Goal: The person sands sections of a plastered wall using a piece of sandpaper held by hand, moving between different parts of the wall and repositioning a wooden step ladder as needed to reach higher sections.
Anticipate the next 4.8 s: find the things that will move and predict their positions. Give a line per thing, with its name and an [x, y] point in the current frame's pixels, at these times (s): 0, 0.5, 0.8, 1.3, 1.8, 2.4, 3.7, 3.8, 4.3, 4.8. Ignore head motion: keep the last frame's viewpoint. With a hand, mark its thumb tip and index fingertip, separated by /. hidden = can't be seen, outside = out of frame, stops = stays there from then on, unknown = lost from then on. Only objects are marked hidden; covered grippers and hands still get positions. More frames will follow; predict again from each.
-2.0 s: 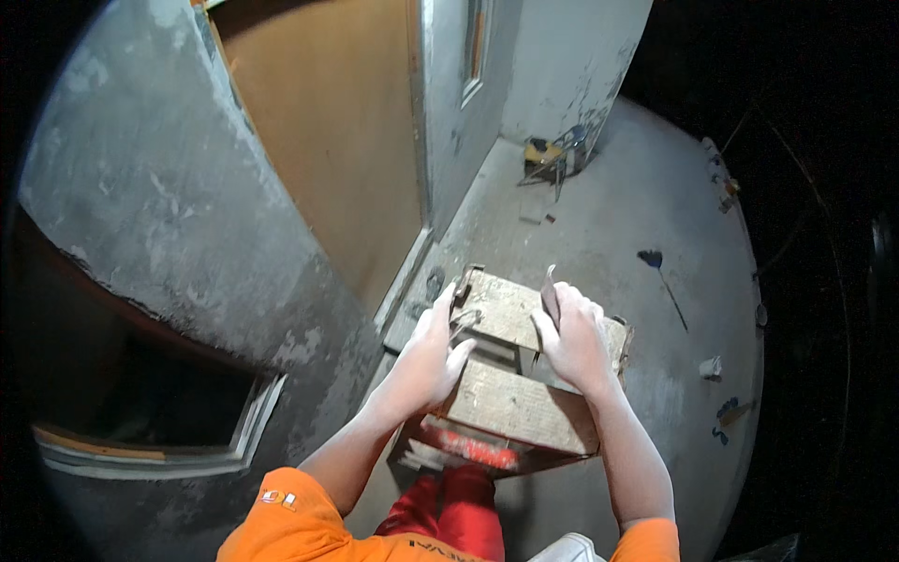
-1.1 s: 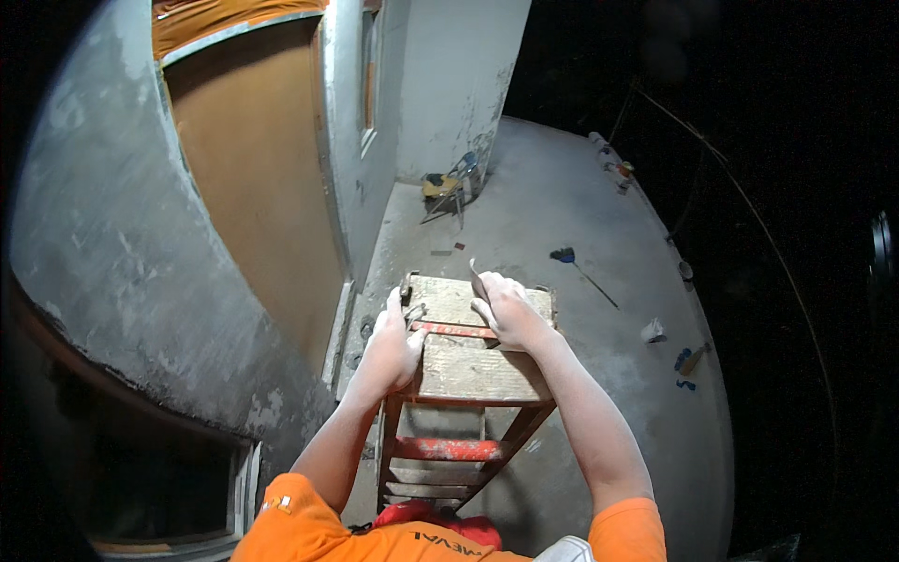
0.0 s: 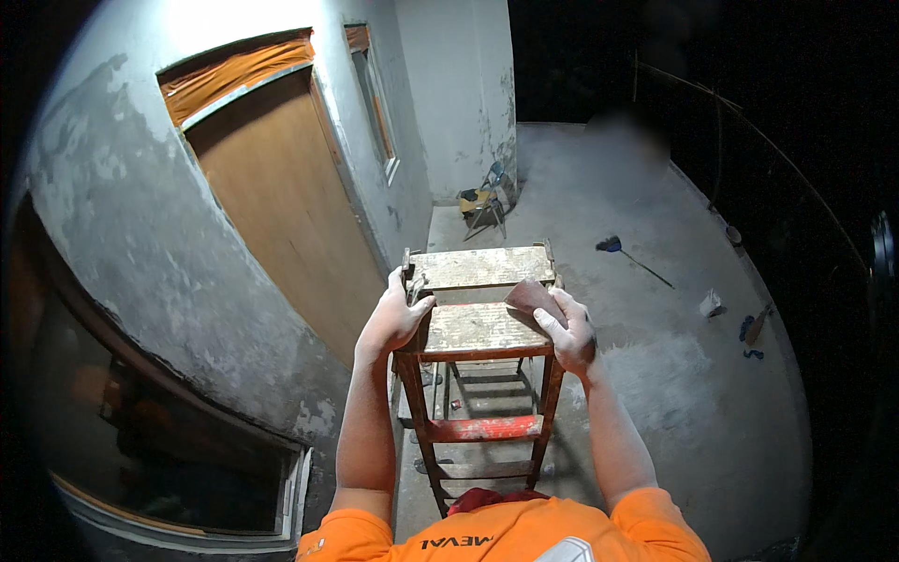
folded piece of sandpaper: [531, 298] [528, 298] [525, 303] [519, 302] [519, 294] [469, 297] [329, 423] [314, 415] [303, 356] [299, 327]
left hand: [432, 298]/[404, 267] [434, 299]/[402, 267] [433, 294]/[402, 262] [427, 289]/[399, 265] [427, 273]/[408, 270] [414, 358]/[383, 325] [299, 423]/[300, 403] [283, 412]/[286, 394] [258, 375]/[258, 356] [262, 366]/[264, 345]
right hand: [539, 311]/[539, 307] [537, 313]/[539, 312] [533, 315]/[535, 310] [530, 305]/[538, 287] [531, 297]/[525, 281] [479, 317]/[482, 308] [332, 426]/[324, 418] [320, 416]/[309, 406] [307, 363]/[300, 349] [313, 342]/[301, 329]

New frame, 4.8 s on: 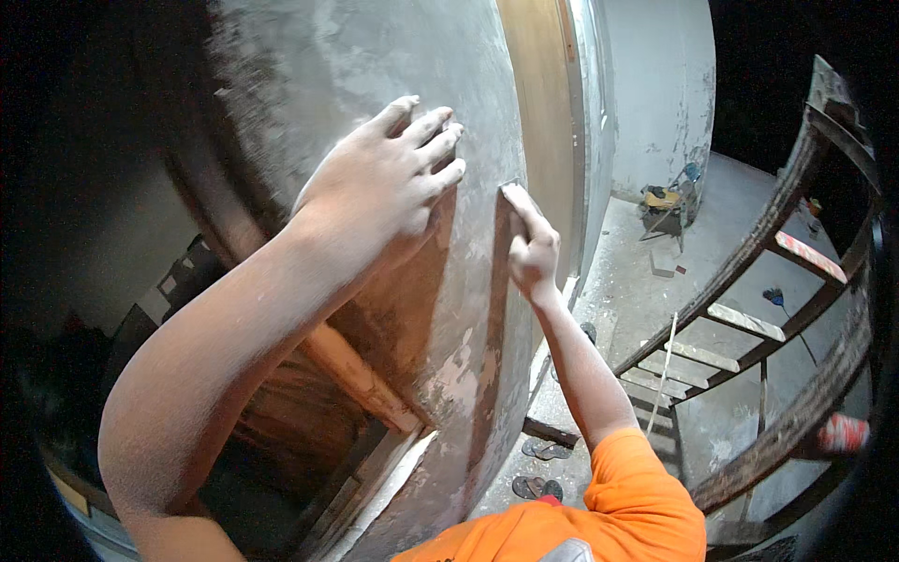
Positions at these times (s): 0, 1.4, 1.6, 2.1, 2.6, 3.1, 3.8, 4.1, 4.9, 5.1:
folded piece of sandpaper: [508, 191] [502, 225] [510, 211] [496, 173] [506, 152] [558, 133] [617, 138] [607, 102] [585, 89] [585, 80]
left hand: [425, 199]/[454, 152] [450, 174]/[488, 150] [455, 177]/[490, 150] [468, 163]/[483, 128] [456, 144]/[485, 111] [546, 101]/[564, 88] [592, 100]/[603, 90] [579, 54]/[584, 42] [577, 52]/[577, 48] [579, 52]/[576, 44]
right hand: [523, 229]/[512, 196] [512, 252]/[498, 216] [514, 235]/[502, 205] [504, 193]/[493, 163] [508, 173]/[501, 147] [568, 151]/[561, 124] [620, 143]/[618, 136] [610, 108]/[607, 100] [588, 92]/[585, 84] [588, 82]/[583, 75]

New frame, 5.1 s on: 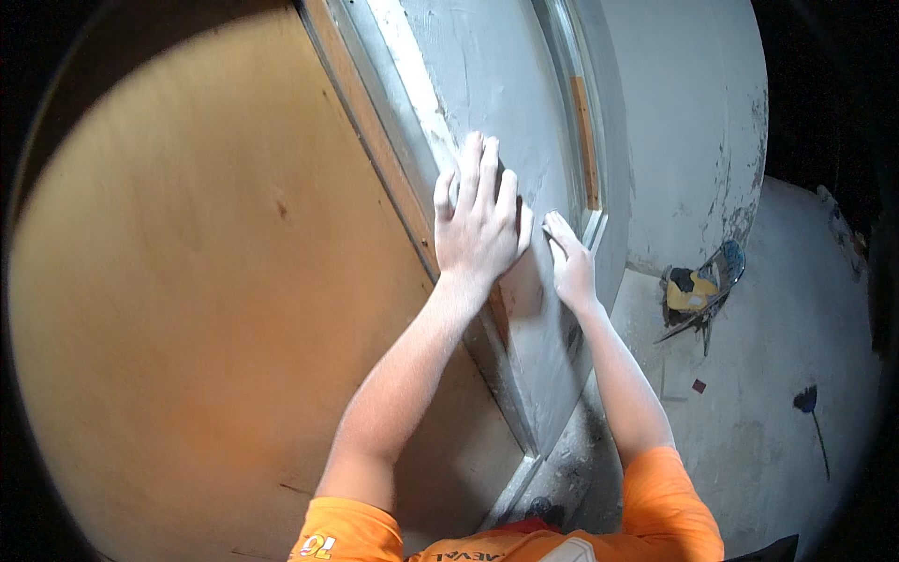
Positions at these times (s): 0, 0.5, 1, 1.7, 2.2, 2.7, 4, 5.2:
folded piece of sandpaper: [549, 233] [535, 227] [533, 196] [520, 138] [548, 124] [530, 128] [538, 107] [538, 122]
left hand: [512, 202]/[501, 179] [495, 232]/[490, 201] [502, 246]/[490, 221] [473, 250]/[468, 230] [478, 258]/[471, 236] [478, 254]/[477, 229] [481, 251]/[476, 229] [495, 348]/[485, 296]
right hand: [555, 240]/[547, 221] [546, 237]/[528, 221] [554, 213]/[532, 195] [537, 146]/[525, 142] [550, 133]/[544, 124] [541, 143]/[532, 140] [544, 116]/[543, 116] [540, 131]/[533, 118]

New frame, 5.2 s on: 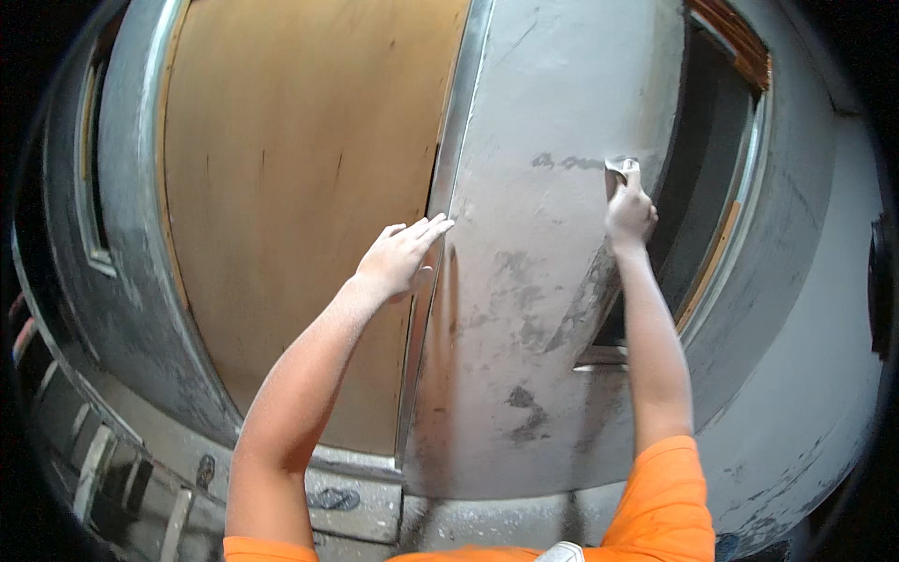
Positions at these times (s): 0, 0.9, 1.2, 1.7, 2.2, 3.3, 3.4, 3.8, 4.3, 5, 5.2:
folded piece of sandpaper: [621, 171] [569, 159] [490, 252] [493, 246] [490, 244] [569, 199] [579, 202] [595, 171] [575, 151] [477, 244] [579, 110]
left hand: [423, 270]/[450, 223] [372, 337]/[408, 277] [394, 334]/[422, 281] [411, 301]/[427, 245] [423, 299]/[438, 242] [465, 262]/[459, 229] [464, 264]/[460, 233] [466, 264]/[464, 234] [463, 270]/[459, 234] [429, 258]/[438, 190] [435, 256]/[448, 193]
right hand: [616, 178]/[619, 166] [561, 190]/[560, 193] [510, 245]/[507, 247] [518, 242]/[500, 228] [513, 239]/[507, 239] [575, 225]/[574, 214] [575, 226]/[576, 216] [598, 201]/[597, 187] [583, 176]/[585, 173] [500, 238]/[504, 239] [580, 140]/[579, 147]

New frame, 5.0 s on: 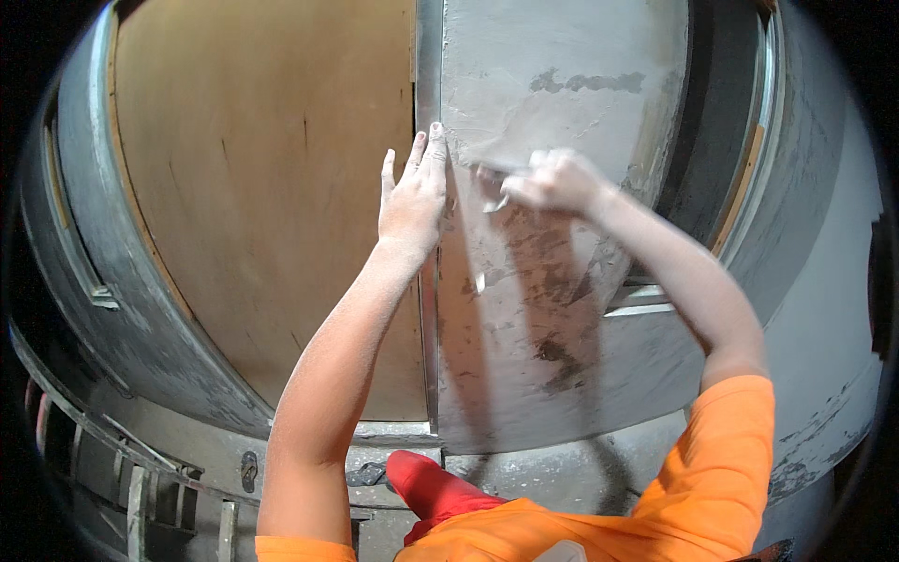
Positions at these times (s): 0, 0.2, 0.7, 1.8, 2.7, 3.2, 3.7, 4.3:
folded piece of sandpaper: [494, 187] [593, 22] [551, 43] [485, 81] [477, 81] [496, 140] [517, 183] [498, 72]
left hand: [441, 211]/[438, 131] [448, 207]/[451, 133] [452, 223]/[451, 138] [476, 112]/[494, 89] [453, 101]/[483, 87] [461, 154]/[489, 146] [487, 189]/[506, 186] [472, 92]/[494, 80]
right hand: [521, 177]/[525, 178] [600, 56]/[600, 64] [572, 73]/[574, 67] [548, 83]/[549, 34] [560, 75]/[565, 33] [560, 94]/[560, 47] [571, 100]/[569, 52] [581, 91]/[582, 49]

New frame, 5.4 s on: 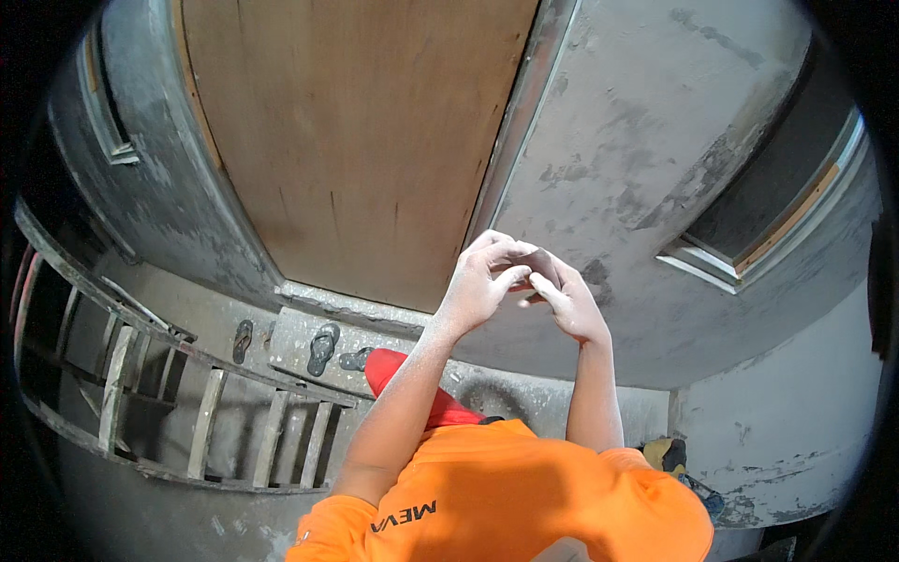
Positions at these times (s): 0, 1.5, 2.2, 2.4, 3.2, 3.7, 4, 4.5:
folded piece of sandpaper: [525, 267] [558, 230] [572, 212] [554, 188] [543, 249] [552, 220] [552, 231] [540, 256]
left hand: [522, 272]/[527, 253] [467, 266]/[468, 254] [459, 271]/[460, 261] [462, 273]/[463, 264] [463, 279]/[465, 271] [468, 276]/[469, 268] [467, 278]/[469, 271] [479, 279]/[480, 273]
right hand: [530, 282]/[519, 253] [547, 243]/[547, 223] [583, 198]/[590, 206] [554, 180]/[568, 204] [554, 230]/[562, 252] [566, 193]/[573, 222] [560, 216]/[572, 243] [552, 237]/[559, 266]

